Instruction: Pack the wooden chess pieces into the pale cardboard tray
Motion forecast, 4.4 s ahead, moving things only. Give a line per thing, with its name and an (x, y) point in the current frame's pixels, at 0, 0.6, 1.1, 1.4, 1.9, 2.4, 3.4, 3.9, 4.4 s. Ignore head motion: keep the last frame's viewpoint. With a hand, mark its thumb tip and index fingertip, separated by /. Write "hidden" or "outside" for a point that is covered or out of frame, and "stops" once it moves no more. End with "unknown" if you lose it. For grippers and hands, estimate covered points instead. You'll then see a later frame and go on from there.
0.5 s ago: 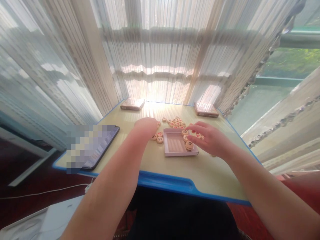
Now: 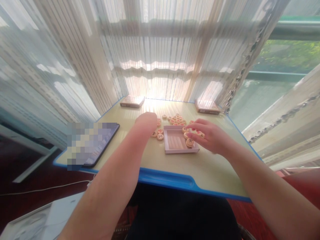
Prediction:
round wooden chess piece with dark character: hidden hidden (180, 119) (182, 121) (181, 132) (183, 136) (187, 147) (188, 146) (190, 146)
left hand: (151, 127)/(152, 124) (155, 127)/(154, 124) (180, 120)/(179, 120) (184, 123)/(183, 121) (179, 133)/(177, 134) (180, 139)/(178, 141) (183, 147)/(181, 149) (185, 147)/(181, 149) (187, 147)/(181, 149)
right hand: (189, 134)/(185, 129) (189, 134)/(186, 130) (188, 132)/(184, 129) (189, 131)/(185, 122) (190, 133)/(187, 126) (189, 156)/(183, 123) stops

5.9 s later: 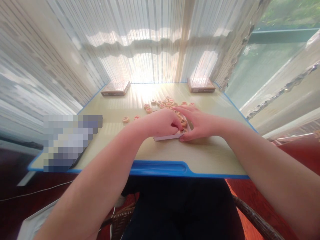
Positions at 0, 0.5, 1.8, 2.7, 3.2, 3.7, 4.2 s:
left hand: (176, 130)/(180, 136) (174, 127)/(174, 133) (172, 126)/(175, 131) (170, 121)/(169, 126) (172, 120)/(175, 123) (170, 117)/(172, 121) (171, 117)/(173, 120)
right hand: (181, 141)/(171, 108) (182, 136)/(172, 108) (183, 127)/(183, 123) (184, 115)/(186, 120) (185, 117)/(182, 117) (186, 113)/(180, 113) (185, 113)/(181, 115)

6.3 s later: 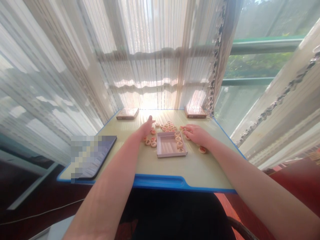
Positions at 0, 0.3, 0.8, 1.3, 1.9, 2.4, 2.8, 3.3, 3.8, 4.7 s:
round wooden chess piece with dark character: (147, 142) (147, 142) (147, 142) (147, 142) (147, 142) hidden hidden hidden (169, 130) (176, 134)
right hand: (184, 131)/(181, 127) (183, 131)/(181, 127) (183, 130)/(181, 128) (184, 130)/(180, 128) (183, 131)/(180, 128) (183, 131)/(181, 129) (182, 131)/(179, 130) (181, 132)/(179, 131) (179, 136)/(174, 130) (175, 140)/(174, 134)

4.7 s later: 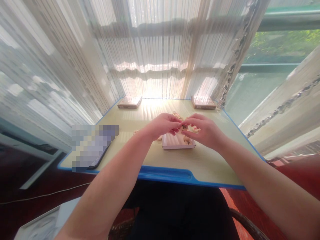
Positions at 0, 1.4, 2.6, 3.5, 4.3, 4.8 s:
round wooden chess piece with dark character: (183, 125) (188, 140) stops
left hand: (184, 128)/(185, 127) (184, 143)/(182, 147) (184, 142)/(180, 147) (176, 129)/(180, 125) (179, 129)/(182, 124) (179, 130)/(179, 133)
right hand: (183, 132)/(181, 126) (191, 139)/(189, 140) (193, 140)/(193, 142) (190, 124)/(186, 122) stops

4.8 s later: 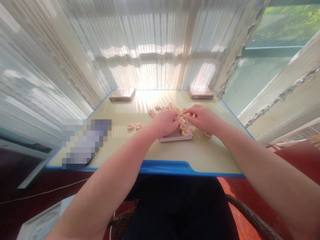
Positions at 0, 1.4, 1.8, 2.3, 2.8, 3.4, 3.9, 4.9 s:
round wooden chess piece: (130, 127) (130, 127) (130, 127) (130, 127) (130, 127) hidden hidden (150, 116)
left hand: (176, 122)/(176, 124) (175, 118)/(176, 125) (174, 119)/(179, 122) (173, 119)/(179, 121) (173, 119)/(179, 120) (157, 110)/(153, 108) (140, 124)/(136, 120) (148, 117)/(153, 114)
right hand: (186, 116)/(183, 115) (188, 117)/(185, 117) (188, 116)/(185, 116) (188, 116)/(185, 117) (187, 116)/(183, 116) (182, 120)/(183, 95) (177, 130)/(171, 111) (185, 112)/(179, 111)

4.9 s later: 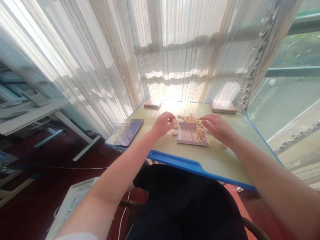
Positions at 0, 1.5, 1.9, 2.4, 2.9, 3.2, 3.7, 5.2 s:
round wooden chess piece: (173, 121) (193, 127) stops
left hand: (172, 122)/(175, 120) (193, 128)/(193, 128) (194, 127)/(195, 128) (195, 128)/(194, 129) (192, 128)/(193, 128) (193, 128)/(194, 127) (183, 114)/(183, 118) (185, 110)/(190, 117)
right hand: (203, 122)/(198, 121) (205, 120)/(201, 125) (205, 120)/(204, 127) (204, 121)/(204, 129) (205, 121)/(202, 124) (205, 121)/(202, 125) (207, 119)/(206, 123) (213, 121)/(207, 121)

